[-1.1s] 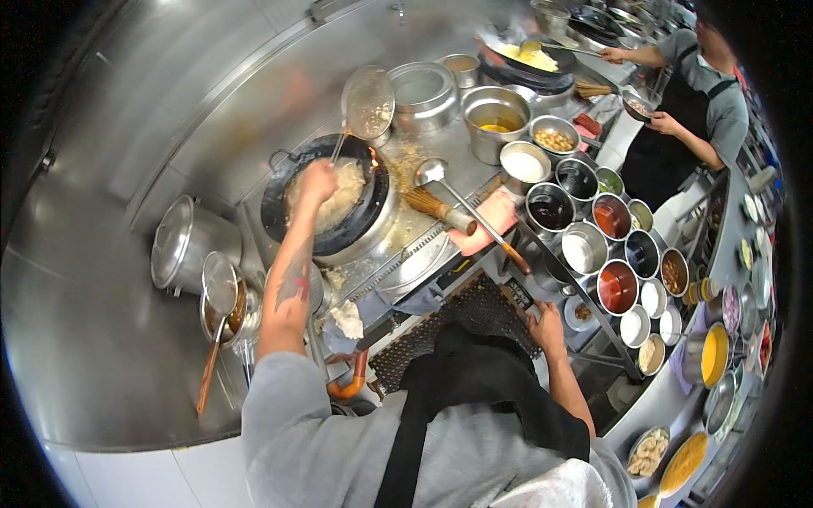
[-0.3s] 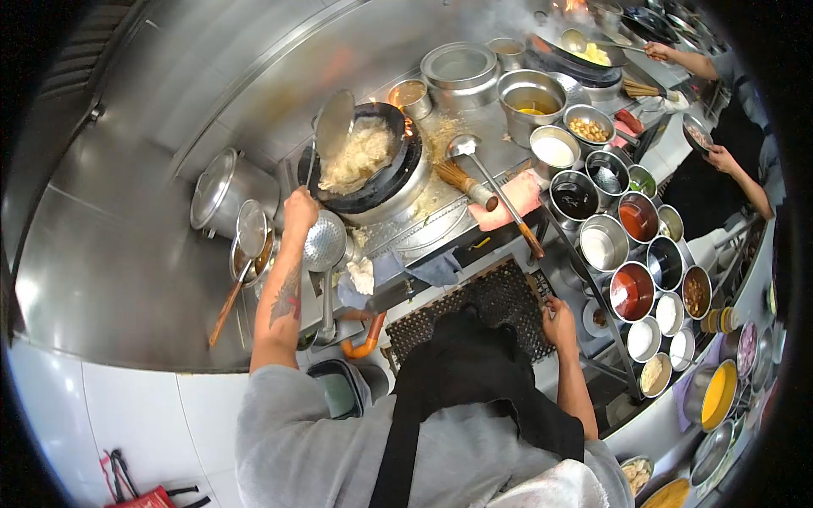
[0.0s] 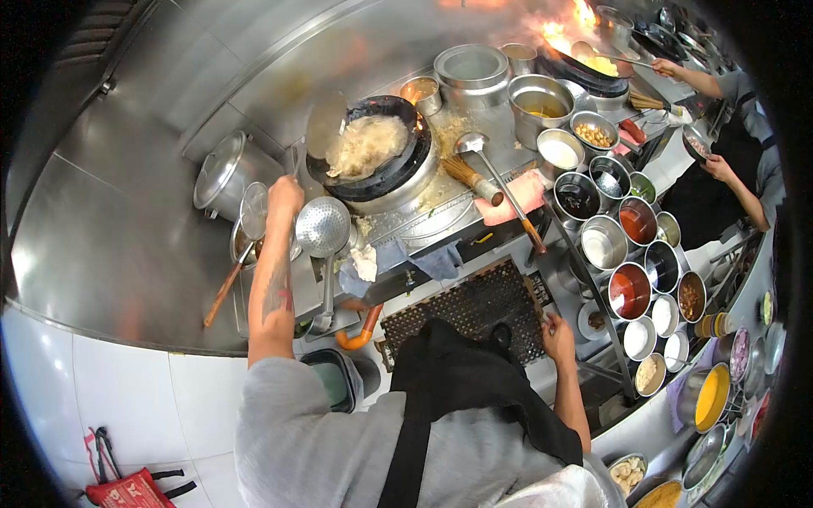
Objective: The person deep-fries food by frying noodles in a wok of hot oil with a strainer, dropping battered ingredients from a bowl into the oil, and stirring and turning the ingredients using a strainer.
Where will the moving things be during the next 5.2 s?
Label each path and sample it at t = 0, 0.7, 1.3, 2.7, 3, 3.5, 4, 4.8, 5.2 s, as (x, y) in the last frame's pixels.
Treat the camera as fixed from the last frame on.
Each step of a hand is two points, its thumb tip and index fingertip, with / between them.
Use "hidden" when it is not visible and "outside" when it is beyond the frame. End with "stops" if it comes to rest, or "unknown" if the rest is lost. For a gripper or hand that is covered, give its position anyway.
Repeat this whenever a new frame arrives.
metal-handled wire mesh strainer: (323, 127) (292, 135) (327, 139) (305, 138) (337, 141) (321, 120) (362, 108) (373, 121) (356, 139)
batch of pale battered food strips: (368, 145) (368, 145) (375, 145) (331, 164) (349, 156) (359, 150) (359, 150) (359, 150) (348, 150)
left hand: (298, 185)/(297, 185) (278, 198)/(278, 192) (311, 187)/(312, 184) (293, 190)/(294, 184) (313, 194)/(314, 191) (350, 198)/(352, 198) (376, 187)/(374, 185) (387, 438)/(388, 442) (380, 417)/(381, 416)
right hand: (546, 325)/(550, 315) (550, 436)/(565, 428) (541, 456)/(559, 452) (542, 453)/(558, 448) (538, 401)/(552, 387) (368, 197)/(374, 201) (414, 207)/(416, 215) (412, 142)/(413, 147) (408, 158)/(406, 162)

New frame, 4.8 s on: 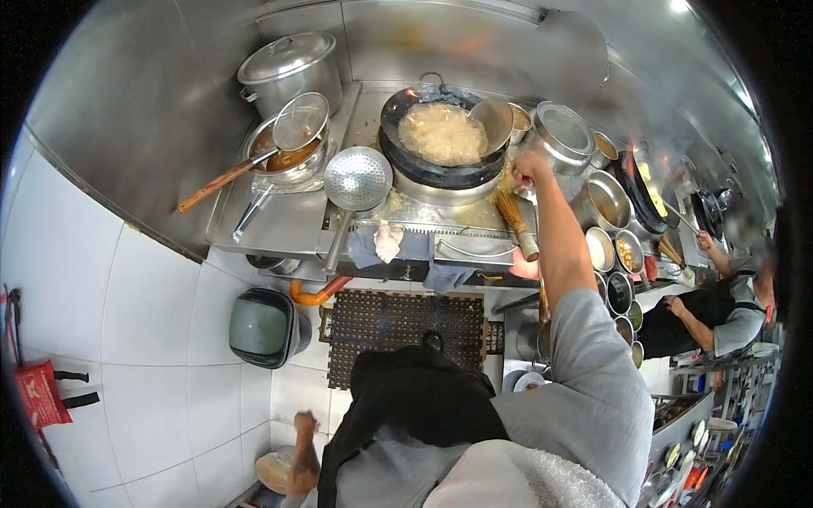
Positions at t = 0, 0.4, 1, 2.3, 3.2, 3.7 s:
metal-handled wire mesh strainer: (490, 127) (474, 133) (503, 109) (520, 117) (474, 92) (454, 83)
left hand: (313, 415)/(312, 419) (316, 392)/(316, 390) (324, 407)/(317, 406) (312, 386)/(314, 389) (325, 398)/(328, 399) (317, 423)/(318, 422)
right hand: (510, 169)/(508, 174) (506, 183)/(503, 186) (529, 161)/(526, 163) (537, 164)/(535, 169) (503, 154)/(505, 157) (481, 157)/(488, 155)

